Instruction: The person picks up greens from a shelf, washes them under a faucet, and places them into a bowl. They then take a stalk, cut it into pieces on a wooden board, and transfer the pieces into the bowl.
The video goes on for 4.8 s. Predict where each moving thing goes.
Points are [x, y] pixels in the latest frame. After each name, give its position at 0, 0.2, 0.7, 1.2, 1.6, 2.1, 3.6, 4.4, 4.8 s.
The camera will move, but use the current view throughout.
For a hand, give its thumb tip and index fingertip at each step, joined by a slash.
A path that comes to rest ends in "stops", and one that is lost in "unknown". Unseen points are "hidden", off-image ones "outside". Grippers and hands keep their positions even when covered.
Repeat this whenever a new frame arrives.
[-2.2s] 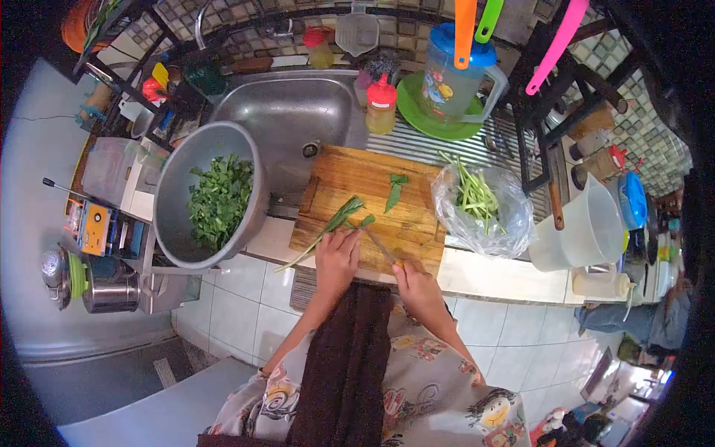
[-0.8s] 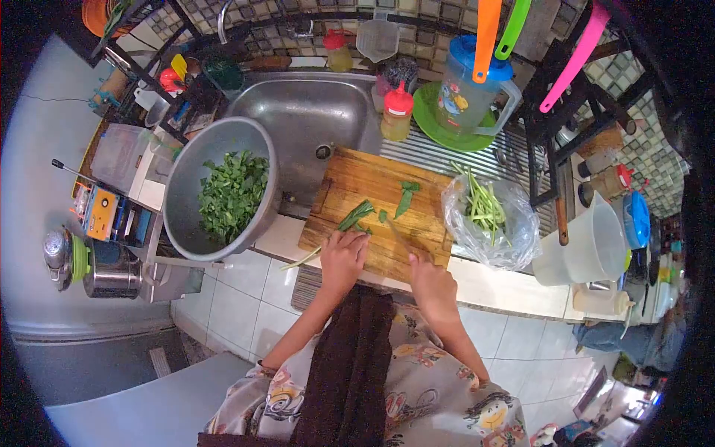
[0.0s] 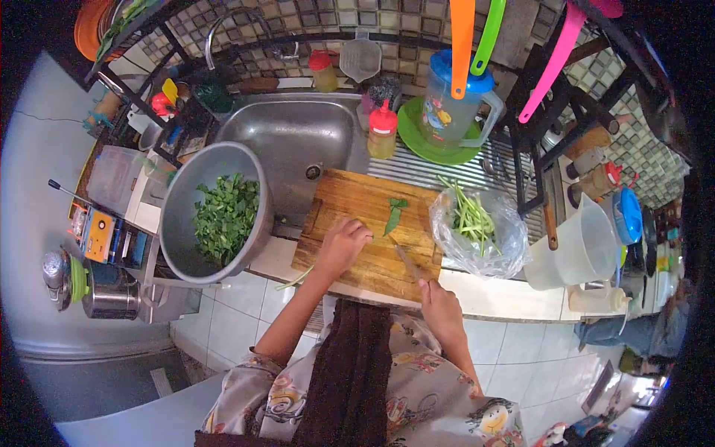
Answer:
small kitchen knife: [409, 264] [412, 258] [416, 252] [423, 254] [427, 262] [424, 265] [420, 273] [417, 261] [406, 256]
folded green leaf bundle: [364, 232] [323, 225] hidden hidden hidden hidden hidden hidden hidden
green leaf strip: [394, 216] [394, 216] [394, 216] [394, 216] [400, 210] [393, 243] [395, 243] [194, 216] hidden
left hand: [369, 242]/[367, 234] [319, 215]/[316, 211] [220, 203]/[218, 201] [394, 205]/[396, 197] [397, 203]/[394, 200] [380, 251]/[383, 238] [389, 245]/[392, 235] [206, 212]/[195, 198] [264, 247]/[260, 234]
right hand: [423, 283]/[428, 294] [425, 278]/[429, 289] [431, 271]/[435, 283] [437, 278]/[441, 291] [437, 283]/[442, 293] [436, 285]/[441, 295] [429, 296]/[433, 303] [429, 285]/[434, 292] [419, 280]/[424, 285]

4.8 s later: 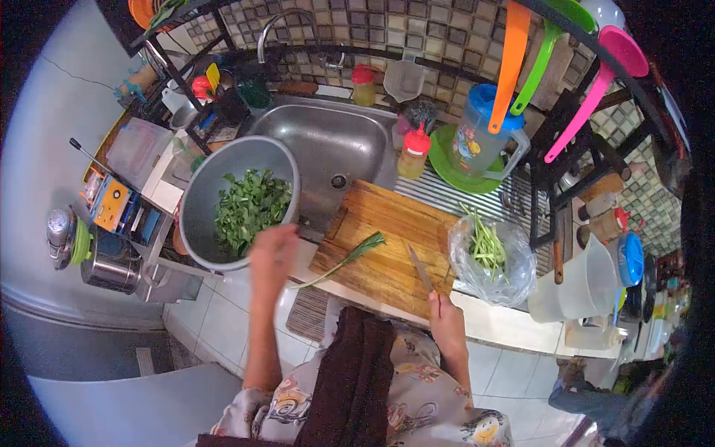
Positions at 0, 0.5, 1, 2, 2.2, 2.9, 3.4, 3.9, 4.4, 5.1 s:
small kitchen knife: [422, 273] [419, 276] [415, 272] [414, 277] [414, 275] [433, 280] [451, 281] [421, 284] [416, 286] [420, 300]
long leafy green stalk: [343, 263] [367, 254] [356, 271] [356, 272] [356, 272] [357, 265] stops
cut green leaf tops: hidden hidden hidden hidden hidden [411, 234] [421, 268] [406, 274] [415, 271] [416, 271]
left hand: [293, 244]/[291, 230] [370, 261]/[373, 249] [397, 256]/[394, 243] [395, 256]/[395, 252] [395, 256]/[395, 252] [407, 235]/[407, 226] [412, 273]/[409, 262] [385, 276]/[383, 265] [403, 294]/[406, 279] [406, 292]/[406, 281]
right hand: [432, 297]/[436, 303] [426, 301]/[430, 302] [421, 291]/[425, 294] [420, 300]/[429, 304] [421, 295]/[429, 296] [440, 302]/[442, 310] [455, 302]/[454, 313] [428, 308]/[433, 313] [421, 310]/[428, 313] [422, 325]/[432, 330]

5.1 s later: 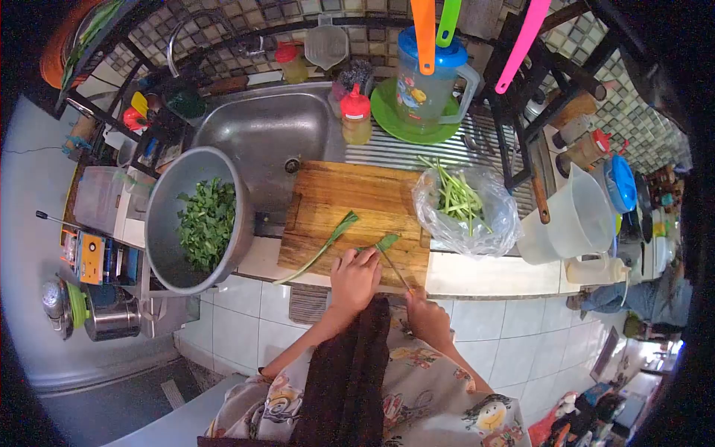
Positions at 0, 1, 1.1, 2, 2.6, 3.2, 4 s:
small kitchen knife: [397, 272] [416, 254] [418, 254] [421, 249] [409, 254] [402, 250] [402, 253]
cut green leaf tops: [384, 242] [387, 241] [388, 241] [384, 237] [376, 237] [376, 234] [375, 230]
left hand: [379, 267]/[377, 255] [377, 247]/[378, 243] [376, 247]/[379, 243] [378, 239]/[382, 234] [364, 258]/[365, 247] [377, 247]/[370, 241] [369, 245]/[369, 238]
right hand: [405, 297]/[418, 300] [427, 281]/[432, 289] [428, 280]/[433, 289] [431, 277]/[436, 285] [419, 279]/[425, 286] [413, 274]/[420, 279] [413, 276]/[420, 278]

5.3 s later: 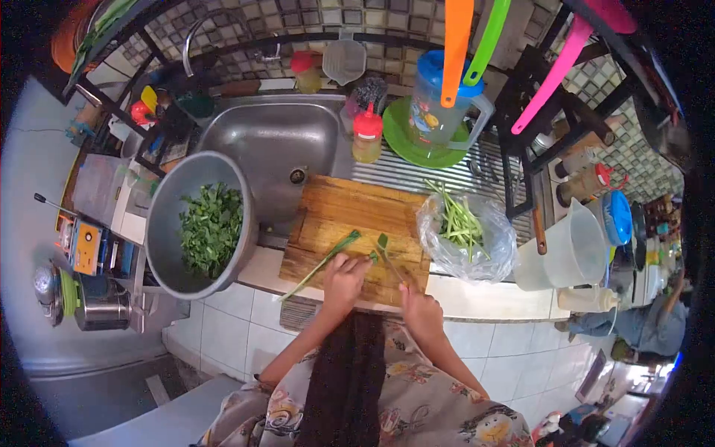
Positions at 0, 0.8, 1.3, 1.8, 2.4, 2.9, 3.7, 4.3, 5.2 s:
small kitchen knife: [393, 269] [391, 284] [409, 257] [401, 262] [380, 247] [380, 243] [365, 254] [368, 264] [358, 249]
cut green leaf tops: [373, 256] [373, 257] [380, 248] [375, 258] [186, 234] hidden hidden hidden hidden
left hand: [362, 271]/[366, 260] [364, 270]/[368, 263] [373, 257]/[381, 240] [373, 261]/[375, 257] [187, 238]/[182, 229] [338, 249]/[334, 237] [339, 248]/[341, 242] [340, 248]/[342, 240] [342, 237]/[341, 235]
right hand: [401, 289]/[412, 280] [397, 311]/[404, 307] [423, 281]/[429, 284] [414, 285]/[419, 290] [399, 269]/[406, 274] [390, 269]/[397, 276] [371, 272]/[382, 274] [375, 285]/[386, 287] [364, 269]/[375, 273]

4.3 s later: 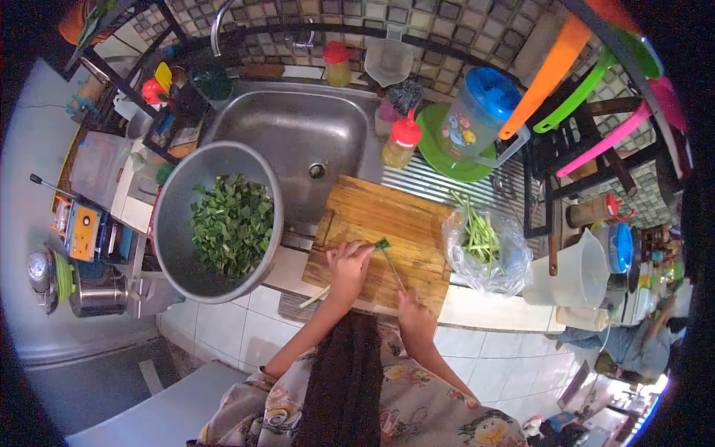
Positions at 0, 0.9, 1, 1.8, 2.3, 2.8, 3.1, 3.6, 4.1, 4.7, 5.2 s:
small kitchen knife: [394, 273] [386, 258] [384, 257] [398, 256] [387, 263] [387, 264] [390, 263] [416, 257] [404, 266] [385, 270] [382, 267]
long leafy green stalk: [341, 277] [338, 269] [339, 269] [346, 263] [349, 254] [349, 255] [352, 254] [329, 260] stops
left hand: [369, 256]/[371, 247] [372, 245]/[370, 243] [372, 245]/[371, 243] [369, 252]/[367, 243] [357, 260]/[361, 248] [354, 260]/[359, 248] [354, 258]/[360, 247] [375, 243]/[374, 235] [383, 253]/[380, 252] [375, 255]/[370, 254] [373, 260]/[373, 256]
right hand: [401, 294]/[410, 296] [392, 278]/[400, 282] [388, 276]/[397, 274] [405, 279]/[412, 281] [394, 285]/[402, 286] [389, 280]/[399, 282] [395, 282]/[404, 285] [425, 281]/[427, 286] [412, 285]/[415, 290] [391, 293]/[396, 291] [385, 287]/[393, 291]

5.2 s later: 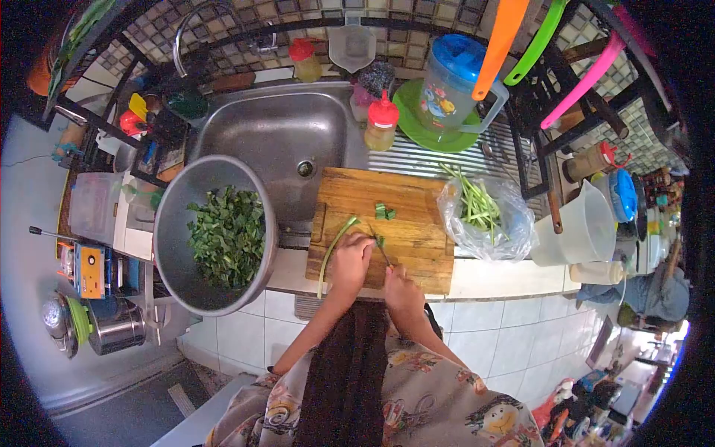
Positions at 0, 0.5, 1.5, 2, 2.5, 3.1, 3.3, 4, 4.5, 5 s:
small kitchen knife: [382, 251] [402, 270] [419, 253] [422, 253] [402, 247] [392, 250] [390, 247] [437, 251] [428, 249] [402, 249]
chopped green stalk pieces: [384, 211] [384, 211] [384, 211] [388, 215] [386, 240] [385, 237] [385, 237] [387, 237] hidden hidden
left hand: [371, 246]/[371, 242] [377, 246]/[373, 235] [254, 211]/[242, 191] [391, 211]/[383, 209] [378, 247]/[377, 241] [379, 245]/[379, 238] [377, 246]/[378, 241] [381, 245]/[380, 235] [243, 231]/[239, 228] [324, 240]/[324, 227]
right hand: [388, 271]/[398, 274] [413, 301]/[425, 297] [431, 276]/[440, 281] [436, 280]/[443, 286] [412, 273]/[418, 270] [401, 270]/[409, 272] [395, 265]/[404, 265] [447, 276]/[450, 286] [440, 271]/[443, 281] [417, 268]/[423, 276]

